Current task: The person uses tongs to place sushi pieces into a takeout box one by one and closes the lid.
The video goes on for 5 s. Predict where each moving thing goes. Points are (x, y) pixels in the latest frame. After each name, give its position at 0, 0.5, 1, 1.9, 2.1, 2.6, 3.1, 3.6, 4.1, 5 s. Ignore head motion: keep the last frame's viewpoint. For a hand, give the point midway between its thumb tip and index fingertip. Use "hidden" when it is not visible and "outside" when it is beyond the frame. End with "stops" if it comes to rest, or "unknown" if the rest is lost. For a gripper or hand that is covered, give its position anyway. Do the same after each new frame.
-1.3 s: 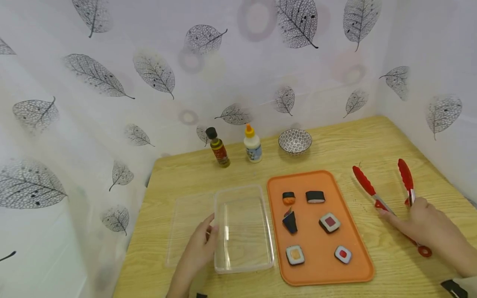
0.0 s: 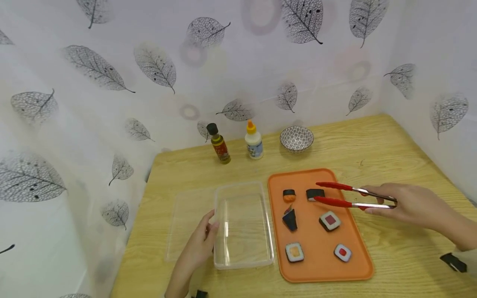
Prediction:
red-tipped metal tongs: (355, 197) (352, 198) (329, 190) (257, 193) (253, 194) (252, 196) (249, 196) (265, 192) (326, 193) (360, 226)
oblong black seaweed-wrapped sushi: (315, 195) (315, 195) (293, 187) (231, 197) (230, 200) (235, 204) stops
right hand: (367, 203) (363, 203) (341, 194) (265, 195) (262, 196) (261, 200) (259, 199) (273, 193) (334, 199) (372, 233)

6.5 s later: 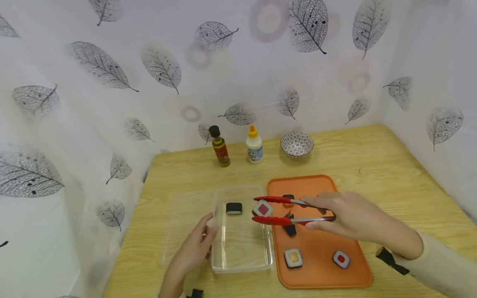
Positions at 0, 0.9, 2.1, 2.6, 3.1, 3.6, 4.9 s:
red-tipped metal tongs: (293, 211) (251, 217) (247, 223) (276, 202) (335, 217) (377, 248) (366, 248)
sushi roll with dark red center: (262, 209) (230, 223) (231, 234) stops
small sushi roll with bright red center: (341, 260) (341, 260) (341, 260) (341, 260) (341, 260) (341, 260) (326, 245)
right hand: (303, 216) (258, 217) (253, 222) (283, 207) (345, 220) (391, 250) (379, 251)

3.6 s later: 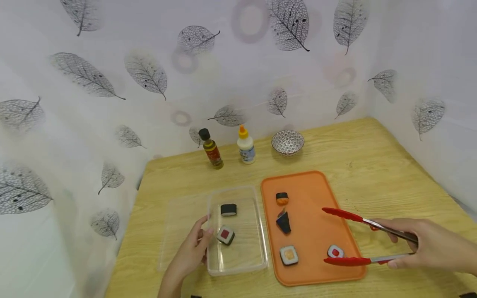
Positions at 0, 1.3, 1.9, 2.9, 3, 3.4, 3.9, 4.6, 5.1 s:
red-tipped metal tongs: (367, 240) (356, 242) (292, 222) (243, 245) (242, 245) (242, 245) (244, 244) (245, 241) (287, 213)
small sushi roll with bright red center: (335, 252) (318, 241) (258, 230) (221, 263) (220, 263) (221, 263) (225, 262) (231, 261) (231, 261)
right hand: (380, 242) (369, 243) (304, 221) (250, 243) (248, 243) (247, 243) (248, 244) (251, 238) (296, 215)

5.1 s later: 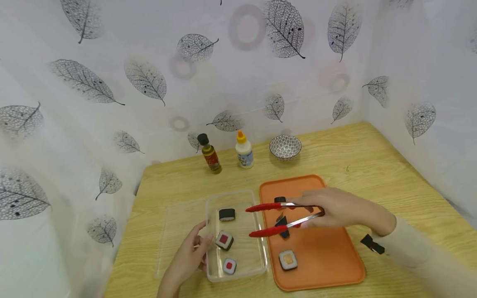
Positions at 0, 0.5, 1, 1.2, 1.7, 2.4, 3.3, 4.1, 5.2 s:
red-tipped metal tongs: (285, 216) (328, 214) (334, 208) (328, 204) (314, 202) (309, 196) (265, 196) (255, 203) (262, 198)
orange sushi with seaweed band: (279, 201) (279, 201) (279, 201) (279, 201) (279, 201) (273, 191) (237, 205) (238, 213) (239, 214)
right hand: (294, 217) (337, 219) (343, 215) (338, 211) (323, 206) (319, 203) (272, 196) (263, 205) (270, 198)

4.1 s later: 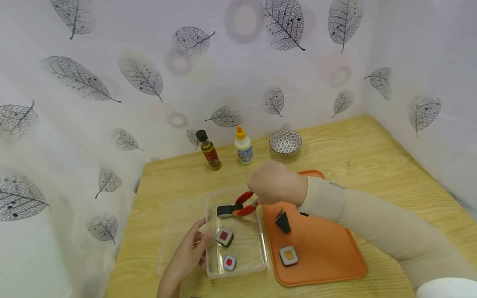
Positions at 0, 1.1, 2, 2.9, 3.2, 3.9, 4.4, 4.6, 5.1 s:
red-tipped metal tongs: (254, 200) (261, 195) (312, 193) (313, 224) (313, 227) (305, 204) (275, 206) (268, 210) (259, 217)
black cone hand roll sushi: (282, 222) (282, 222) (282, 222) (279, 222) (278, 224) (267, 200) (240, 211) (235, 219) (235, 230)
right hand: (263, 202) (269, 195) (320, 199) (322, 226) (323, 229) (315, 209) (285, 205) (276, 209) (268, 216)

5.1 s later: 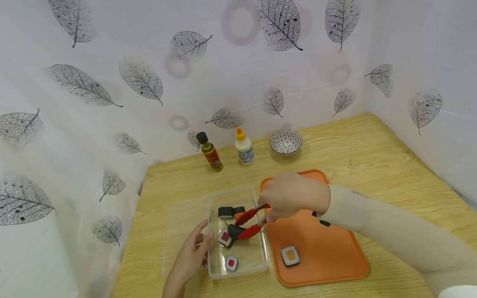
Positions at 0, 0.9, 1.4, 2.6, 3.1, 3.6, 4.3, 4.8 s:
red-tipped metal tongs: (259, 218) (257, 222) (259, 220) (309, 227) (324, 243) (327, 249) (327, 254) (322, 243)
sushi roll with yellow-orange center: (290, 256) (290, 256) (290, 256) (290, 256) (290, 256) (290, 256) (291, 256) (287, 244)
right hand: (268, 216) (267, 219) (267, 220) (318, 228) (334, 243) (335, 249) (336, 254) (334, 244)

